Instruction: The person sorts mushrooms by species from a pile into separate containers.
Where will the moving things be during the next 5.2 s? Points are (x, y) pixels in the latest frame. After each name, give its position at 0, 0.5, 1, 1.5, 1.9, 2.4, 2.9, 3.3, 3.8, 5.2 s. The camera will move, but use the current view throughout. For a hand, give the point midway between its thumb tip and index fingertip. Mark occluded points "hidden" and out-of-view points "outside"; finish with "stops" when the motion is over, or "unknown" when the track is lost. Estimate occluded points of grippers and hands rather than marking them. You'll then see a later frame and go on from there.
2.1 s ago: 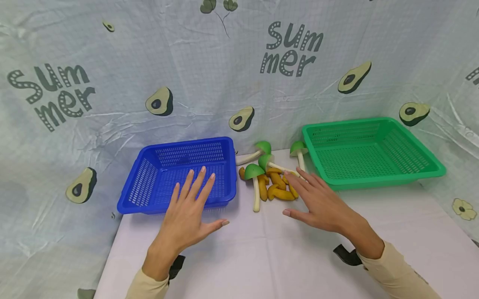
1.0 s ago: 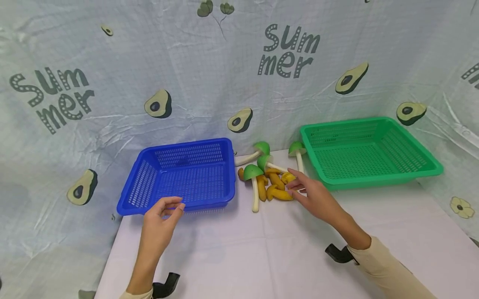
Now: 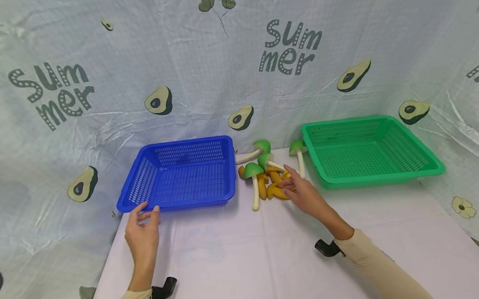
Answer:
yellow toy mushroom: (278, 192) (277, 193) (277, 202) (281, 207) (280, 207) (279, 200) (276, 195) (273, 191) (262, 183) (223, 169)
right hand: (280, 178) (278, 183) (273, 197) (273, 204) (272, 202) (271, 194) (271, 189) (269, 184) (259, 176) (220, 163)

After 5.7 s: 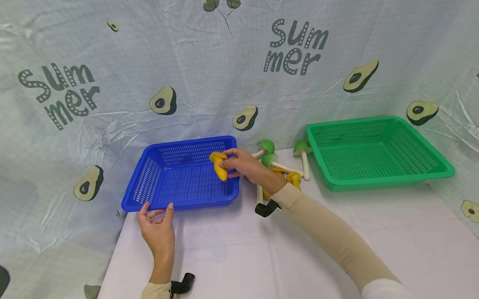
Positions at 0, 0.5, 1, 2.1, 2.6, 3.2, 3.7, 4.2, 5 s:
yellow toy mushroom: (219, 165) (211, 163) (195, 196) stops
yellow toy mushroom: (295, 180) (295, 180) (295, 180) (295, 180) (295, 180) (295, 180) (294, 183) (288, 184) (286, 187)
right hand: (216, 160) (216, 153) (232, 156) (276, 167) (286, 172) (295, 176) (294, 175) (289, 180) (285, 182)

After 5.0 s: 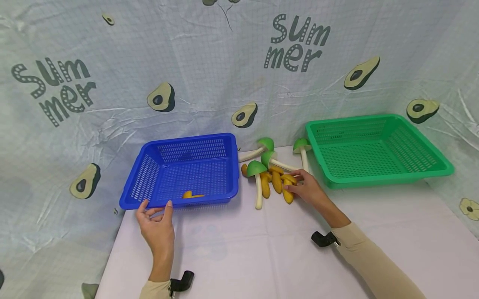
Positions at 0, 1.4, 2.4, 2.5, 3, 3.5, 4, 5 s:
yellow toy mushroom: (288, 189) (284, 180) (271, 174) (269, 173) (258, 169) (247, 166) (239, 165) (226, 160)
right hand: (284, 180) (281, 173) (268, 168) (266, 167) (255, 163) (244, 161) (236, 160) (224, 154)

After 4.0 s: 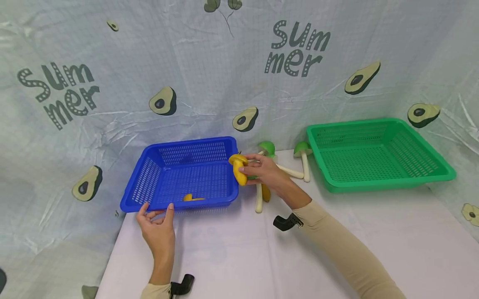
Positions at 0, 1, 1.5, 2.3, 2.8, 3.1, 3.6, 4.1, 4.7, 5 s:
yellow toy mushroom: (239, 169) (226, 163) (222, 165) (157, 201) stops
right hand: (237, 163) (224, 157) (227, 153) (255, 157) (268, 160) (273, 162) (281, 168) (281, 170) (280, 175) (279, 177)

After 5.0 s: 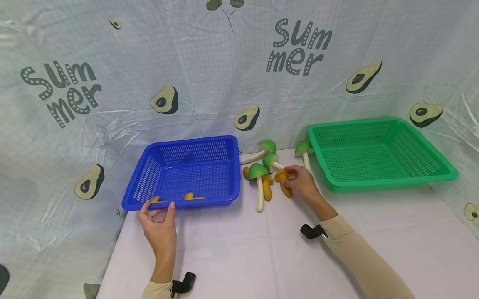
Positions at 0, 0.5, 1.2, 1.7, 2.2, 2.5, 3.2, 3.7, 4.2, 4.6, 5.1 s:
dark yellow toy mushroom: (284, 184) (282, 184) (281, 184) (282, 183) (283, 180) (281, 178) (273, 171) (264, 167) (257, 166) (251, 164) (242, 164)
right hand: (280, 176) (279, 179) (278, 179) (278, 178) (280, 175) (279, 172) (271, 165) (262, 161) (256, 159) (250, 158) (241, 158)

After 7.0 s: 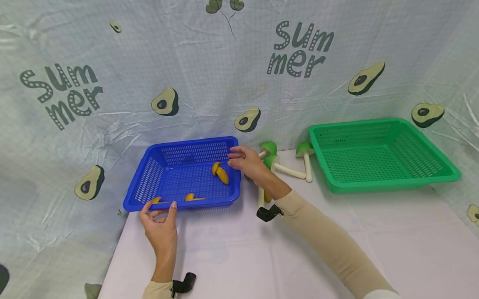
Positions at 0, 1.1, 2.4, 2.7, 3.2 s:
right hand: (226, 155) (264, 166) (265, 178) stops

